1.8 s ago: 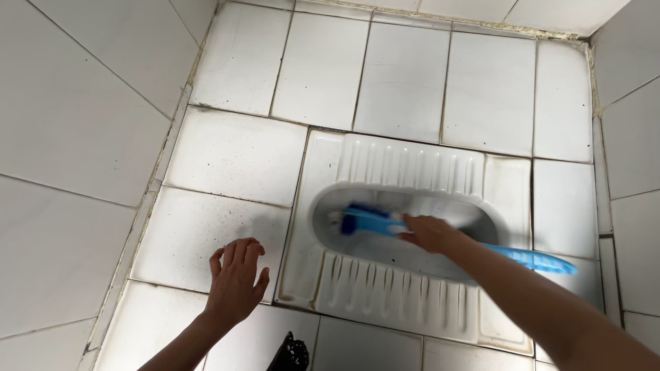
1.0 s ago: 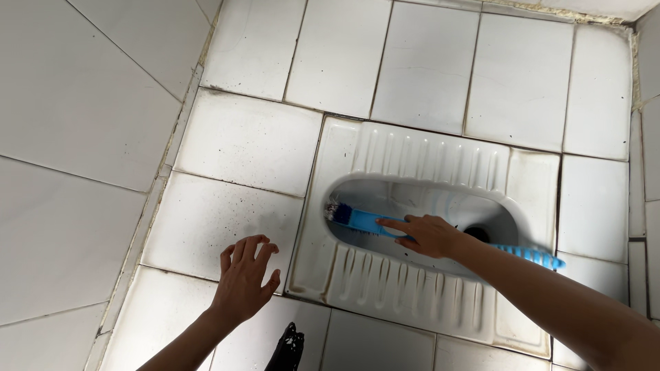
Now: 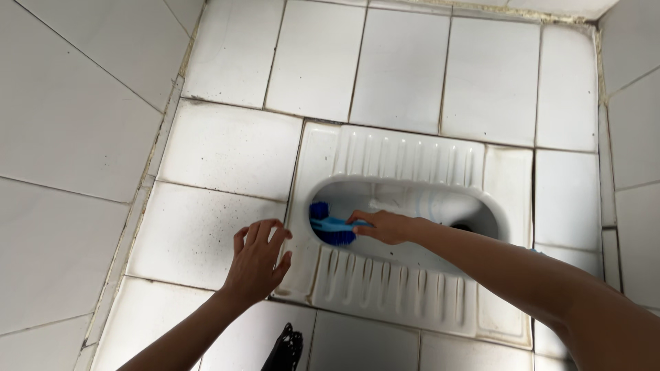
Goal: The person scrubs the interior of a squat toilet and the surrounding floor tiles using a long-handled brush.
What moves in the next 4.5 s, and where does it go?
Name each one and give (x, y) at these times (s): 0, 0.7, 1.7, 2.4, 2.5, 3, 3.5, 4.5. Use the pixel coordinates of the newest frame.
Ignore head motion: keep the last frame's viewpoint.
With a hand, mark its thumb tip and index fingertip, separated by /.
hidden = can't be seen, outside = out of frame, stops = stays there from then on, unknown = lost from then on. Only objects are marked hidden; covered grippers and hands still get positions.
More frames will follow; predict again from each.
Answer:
blue long-handled toilet brush: (402, 231) (490, 220) (462, 202) (405, 261) (368, 249) (399, 224) (386, 223) (345, 206)
left hand: (288, 254)/(286, 238) (283, 273)/(284, 254) (326, 257)/(340, 228) (354, 198)/(361, 185) (359, 189)/(366, 182) (349, 171)/(368, 169) (333, 187)/(356, 184) (340, 216)/(349, 188)
right hand: (351, 233)/(348, 228) (413, 229)/(409, 231) (436, 213)/(425, 202) (392, 250)/(402, 231) (359, 249)/(375, 229) (361, 214)/(377, 215) (383, 210)/(400, 213) (358, 199)/(364, 202)

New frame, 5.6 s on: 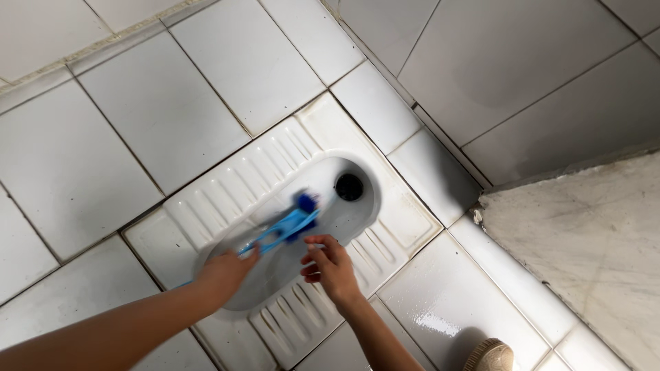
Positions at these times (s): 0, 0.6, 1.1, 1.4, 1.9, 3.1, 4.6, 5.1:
blue long-handled toilet brush: (247, 250) (184, 299) (265, 273) (240, 289) (264, 274) (291, 245) (169, 280) (315, 230)
left hand: (227, 276)/(257, 248) (164, 324)/(195, 289) (239, 296)/(273, 261) (214, 310)/(251, 278) (237, 289)/(277, 262) (288, 253)/(295, 240) (142, 283)/(183, 274) (298, 248)/(318, 227)
right hand: (314, 247)/(307, 243) (319, 257)/(310, 257) (329, 259)/(317, 258) (305, 262)/(293, 264) (327, 267)/(317, 265) (324, 270)/(312, 268) (322, 271)/(310, 267) (338, 266)/(328, 261)

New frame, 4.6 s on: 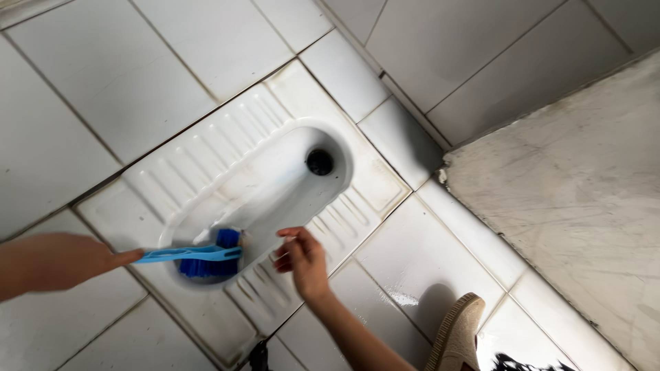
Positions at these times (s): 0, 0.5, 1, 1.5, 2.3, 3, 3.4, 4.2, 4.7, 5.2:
blue long-handled toilet brush: (134, 257) (285, 204) (186, 263) (236, 243) (242, 211) (170, 260) (283, 193) (197, 239) (205, 248) (197, 246)
left hand: (104, 260)/(149, 251) (269, 222)/(289, 201) (165, 288)/(196, 254) (211, 261)/(245, 234) (223, 224)/(247, 208) (129, 280)/(175, 255) (269, 223)/(283, 186) (194, 269)/(197, 228) (187, 311)/(182, 285) (180, 318)/(173, 283)
right hand: (292, 237)/(280, 234) (308, 231)/(299, 228) (288, 238)/(278, 232) (302, 238)/(292, 232) (304, 235)/(296, 229) (300, 236)/(292, 228) (298, 232)/(288, 225) (231, 213)/(223, 218) (232, 209)/(216, 220) (195, 227)/(201, 215)

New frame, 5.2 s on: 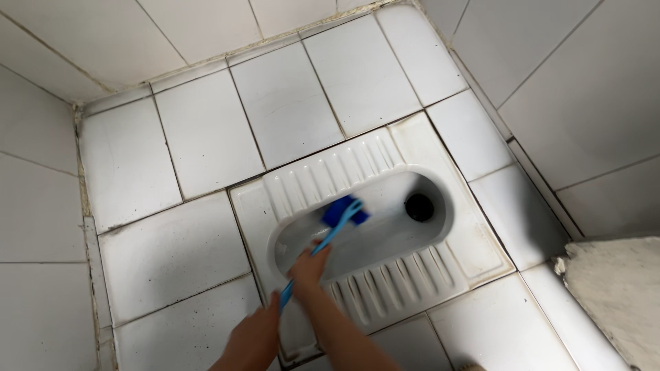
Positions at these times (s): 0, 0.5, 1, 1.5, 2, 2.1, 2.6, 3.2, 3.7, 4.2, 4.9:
blue long-handled toilet brush: (302, 270) (295, 286) (364, 237) (306, 268) (313, 252) (303, 263) (352, 247) (277, 305) (369, 253) (317, 320) (345, 226)
left hand: (269, 328)/(274, 294) (271, 331)/(271, 298) (347, 253)/(347, 245) (275, 332)/(273, 307) (286, 298)/(284, 270) (280, 316)/(275, 289) (332, 286)/(329, 268) (244, 360)/(237, 361) (258, 328)/(252, 313) (237, 333)/(237, 313) (233, 334)/(252, 305)
right hand: (306, 252)/(314, 243) (297, 264)/(306, 253) (376, 217)/(382, 216) (309, 251)/(316, 243) (320, 229)/(330, 221) (311, 241)/(319, 234) (357, 228)/(364, 226) (285, 270)/(296, 265) (367, 228)/(369, 228) (285, 298)/(295, 293) (314, 269)/(316, 253)

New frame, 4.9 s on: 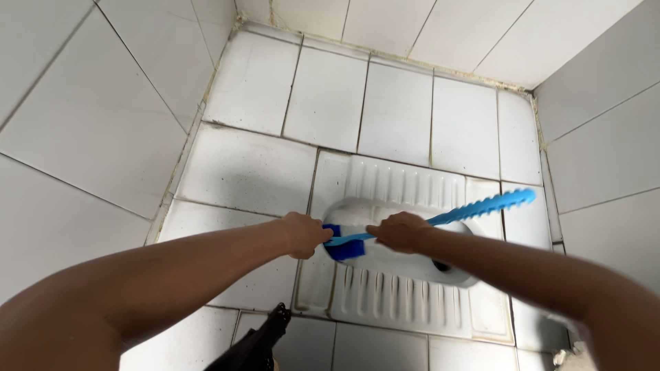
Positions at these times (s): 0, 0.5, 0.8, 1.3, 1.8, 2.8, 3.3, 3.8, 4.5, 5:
blue long-handled toilet brush: (418, 225) (526, 242) (418, 249) (518, 259) (468, 271) (454, 277) (456, 273) (434, 280) (427, 279) (423, 287)
left hand: (304, 250)/(321, 240) (301, 248)/(324, 244) (302, 258)/(319, 251) (306, 253)/(323, 246) (308, 251)/(326, 246) (390, 260)/(384, 250) (487, 256)/(469, 271) (442, 289)/(431, 278) (439, 279)/(450, 297) (446, 288)/(436, 294)
right hand: (376, 243)/(379, 234) (481, 262)/(475, 254) (379, 255)/(382, 247) (471, 268)/(464, 261) (421, 275)/(413, 254) (445, 253)/(445, 253) (443, 242)/(444, 249) (442, 250)/(447, 254) (433, 249)/(430, 253) (453, 264)/(449, 274)

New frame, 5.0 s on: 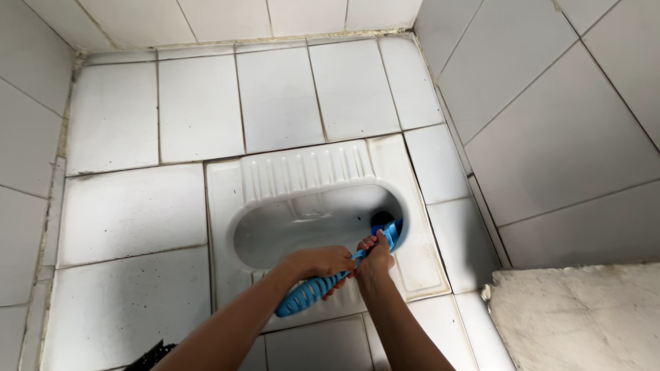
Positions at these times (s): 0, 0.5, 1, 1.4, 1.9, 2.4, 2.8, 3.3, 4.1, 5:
blue long-handled toilet brush: (345, 268) (336, 267) (319, 272) (329, 242) (356, 270) (333, 241) (317, 214) (264, 211) (317, 245) (325, 252)
left hand: (355, 267)/(347, 276) (333, 270)/(336, 284) (317, 277)/(306, 288) (326, 249)/(317, 261) (355, 273)/(358, 284) (320, 253)/(309, 264) (316, 217)/(315, 218) (260, 215)/(244, 215) (318, 250)/(301, 261) (333, 253)/(316, 260)
right hand: (379, 229)/(376, 241) (342, 220)/(352, 228) (361, 241)/(354, 248) (369, 208)/(362, 218) (351, 213)/(352, 221) (367, 219)/(361, 227) (351, 232)/(373, 206) (278, 234)/(286, 231) (340, 252)/(345, 246) (312, 253)/(311, 246)

